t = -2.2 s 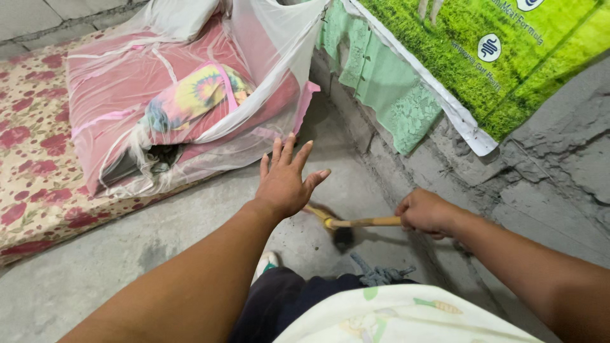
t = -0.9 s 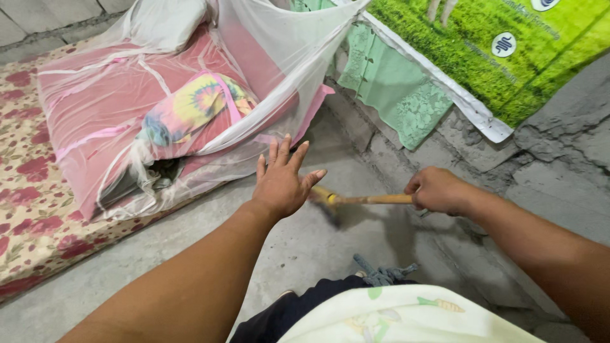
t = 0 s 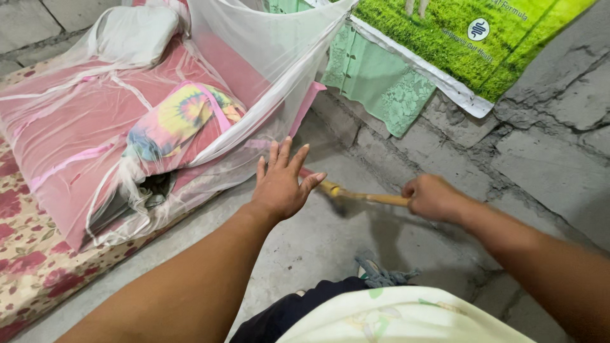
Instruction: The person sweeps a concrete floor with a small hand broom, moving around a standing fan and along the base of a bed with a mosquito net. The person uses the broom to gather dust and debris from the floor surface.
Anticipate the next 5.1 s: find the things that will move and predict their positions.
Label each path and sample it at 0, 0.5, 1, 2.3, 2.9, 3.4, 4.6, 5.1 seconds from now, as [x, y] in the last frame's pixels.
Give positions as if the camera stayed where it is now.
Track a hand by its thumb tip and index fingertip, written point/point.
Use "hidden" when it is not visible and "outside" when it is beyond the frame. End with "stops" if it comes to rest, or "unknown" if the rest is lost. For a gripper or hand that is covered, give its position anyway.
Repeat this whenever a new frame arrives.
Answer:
small broom with yellow handle: [358, 196] [347, 241] [384, 194] [410, 210] [436, 210] [429, 180] [475, 223] [484, 224]
left hand: [322, 177]/[305, 146] [324, 180]/[309, 149] [339, 179]/[323, 147] [386, 176]/[363, 146] [394, 180]/[371, 151] [399, 180]/[375, 150] [420, 186]/[400, 154] [426, 188]/[404, 156]
right hand: [413, 205]/[403, 199] [413, 241]/[402, 234] [434, 209]/[426, 201] [476, 198]/[462, 194] [490, 208]/[477, 204] [499, 189]/[486, 183] [554, 210]/[530, 204] [548, 221]/[534, 219]

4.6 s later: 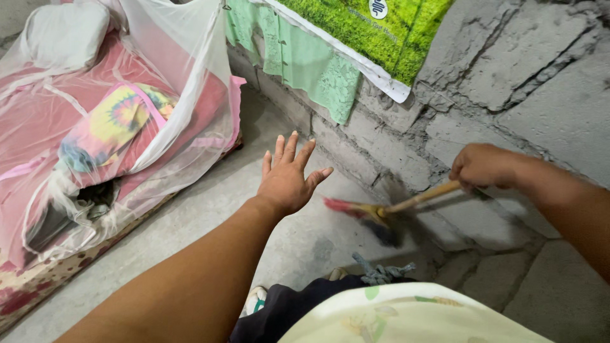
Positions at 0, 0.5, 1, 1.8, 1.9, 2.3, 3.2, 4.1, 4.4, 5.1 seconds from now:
small broom with yellow handle: [404, 205] [413, 206] [401, 190] [411, 214] [416, 241] [418, 214] [420, 255] [411, 269] [407, 237] [386, 223]
left hand: [328, 173]/[312, 142] [333, 174]/[317, 144] [329, 172]/[317, 140] [324, 171]/[314, 138] [323, 171]/[313, 139] [322, 170]/[313, 137] [316, 174]/[310, 140] [298, 181]/[296, 144] [290, 187]/[285, 149] [298, 190]/[285, 152]
right hand: [472, 186]/[453, 182] [468, 197]/[459, 197] [470, 185]/[458, 181] [481, 226]/[471, 220] [485, 242]/[476, 234] [494, 221]/[481, 212] [486, 267]/[480, 257] [474, 282]/[468, 273] [479, 254]/[471, 242] [471, 216]/[458, 211]

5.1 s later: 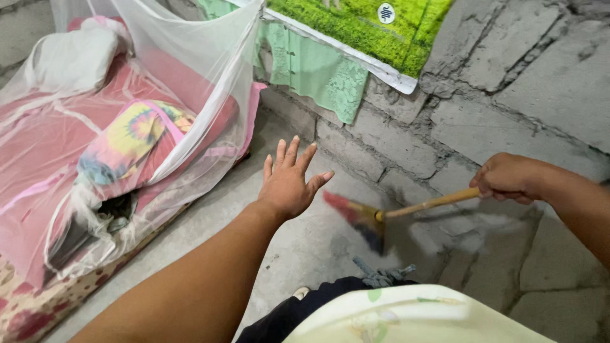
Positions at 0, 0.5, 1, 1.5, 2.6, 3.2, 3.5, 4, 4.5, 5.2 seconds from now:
small broom with yellow handle: [405, 210] [393, 227] [400, 194] [361, 233] [314, 238] [316, 249] [308, 232] [325, 231] [301, 223] [297, 242]
left hand: [329, 176]/[313, 145] [326, 177]/[304, 147] [325, 181]/[302, 153] [305, 194]/[280, 167] [242, 203]/[217, 176] [235, 206]/[211, 178] [236, 205]/[212, 177] [231, 206]/[206, 180] [230, 207]/[202, 180] [227, 206]/[200, 179]
right hand: [486, 193]/[473, 191] [438, 218]/[433, 220] [456, 183]/[448, 184] [407, 216]/[401, 219] [369, 213]/[361, 211] [353, 239]/[349, 239] [367, 208]/[359, 203] [359, 224]/[359, 227] [360, 199]/[351, 195] [350, 215]/[344, 213]

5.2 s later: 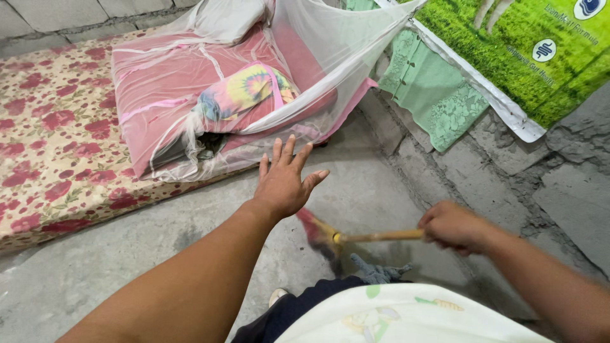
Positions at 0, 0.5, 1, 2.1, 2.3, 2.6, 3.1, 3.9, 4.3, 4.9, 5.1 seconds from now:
small broom with yellow handle: [360, 237] [390, 247] [367, 231] [373, 222] [353, 244] [337, 234] [351, 232] [350, 218] [305, 240] [313, 234] [295, 240]
left hand: [325, 175]/[308, 144] [323, 177]/[307, 147] [325, 175]/[308, 146] [320, 176]/[304, 146] [317, 176]/[300, 146] [315, 174]/[299, 144] [310, 174]/[294, 145] [302, 171]/[286, 144] [294, 171]/[277, 143] [281, 171]/[266, 145] [279, 168]/[264, 143]
right hand: [427, 235]/[418, 230] [430, 253]/[427, 257] [447, 230]/[436, 224] [414, 233]/[409, 232] [395, 254]/[391, 253] [402, 237]/[395, 231] [389, 243]/[386, 242] [391, 229]/[386, 225] [373, 233]/[365, 228] [355, 236]/[352, 236] [352, 236]/[348, 231]

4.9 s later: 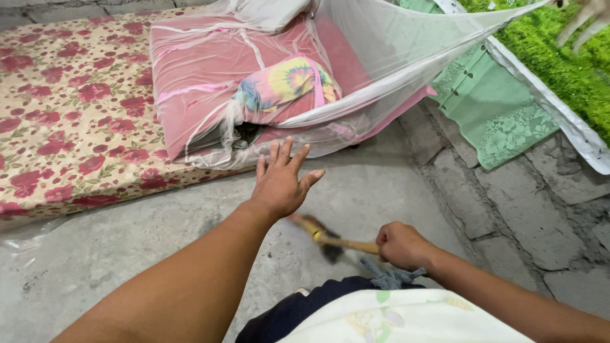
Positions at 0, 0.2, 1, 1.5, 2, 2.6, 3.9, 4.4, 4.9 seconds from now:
small broom with yellow handle: [339, 242] [321, 245] [371, 209] [351, 198] [372, 201] [369, 171] [381, 182] [382, 155] [360, 179]
left hand: [320, 175]/[306, 146] [318, 172]/[304, 143] [319, 161]/[301, 134] [328, 151]/[307, 127] [326, 145]/[302, 124] [330, 142]/[306, 121] [335, 139]/[306, 121] [332, 135]/[304, 117] [309, 125]/[283, 108]
right hand: [384, 250]/[379, 250] [382, 250]/[376, 244] [402, 217]/[398, 214] [419, 187]/[409, 183] [412, 200]/[409, 199] [423, 152]/[414, 149] [418, 164]/[413, 166] [420, 132]/[415, 134] [383, 163]/[381, 167]

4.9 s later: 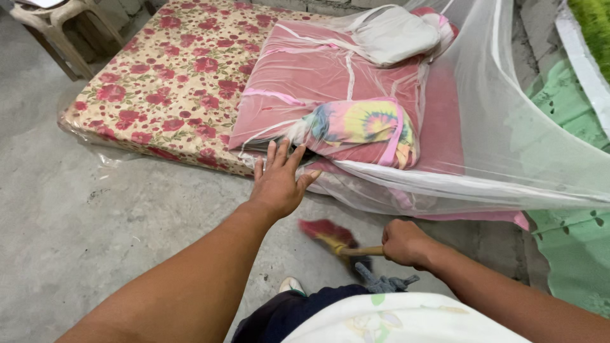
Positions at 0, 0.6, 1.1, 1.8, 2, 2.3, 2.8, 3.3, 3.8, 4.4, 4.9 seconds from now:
small broom with yellow handle: [356, 252] [382, 222] [422, 226] [363, 214] [354, 211] [314, 213] [319, 201] [362, 206] [334, 211] [318, 223] [320, 188]
left hand: [315, 175]/[302, 145] [314, 164]/[299, 135] [305, 161]/[291, 134] [287, 159]/[270, 136] [285, 157]/[268, 134] [282, 156]/[264, 132] [284, 156]/[268, 132] [285, 155]/[269, 130] [284, 157]/[267, 132] [271, 161]/[249, 139] [258, 155]/[233, 136]
right hand: [390, 249]/[388, 250] [424, 214]/[424, 215] [430, 227]/[439, 222] [359, 213]/[378, 207] [345, 214]/[367, 202] [329, 204]/[337, 209] [364, 186]/[362, 186] [380, 212]/[383, 208] [385, 200]/[380, 195] [354, 219]/[349, 217] [355, 190]/[357, 189]

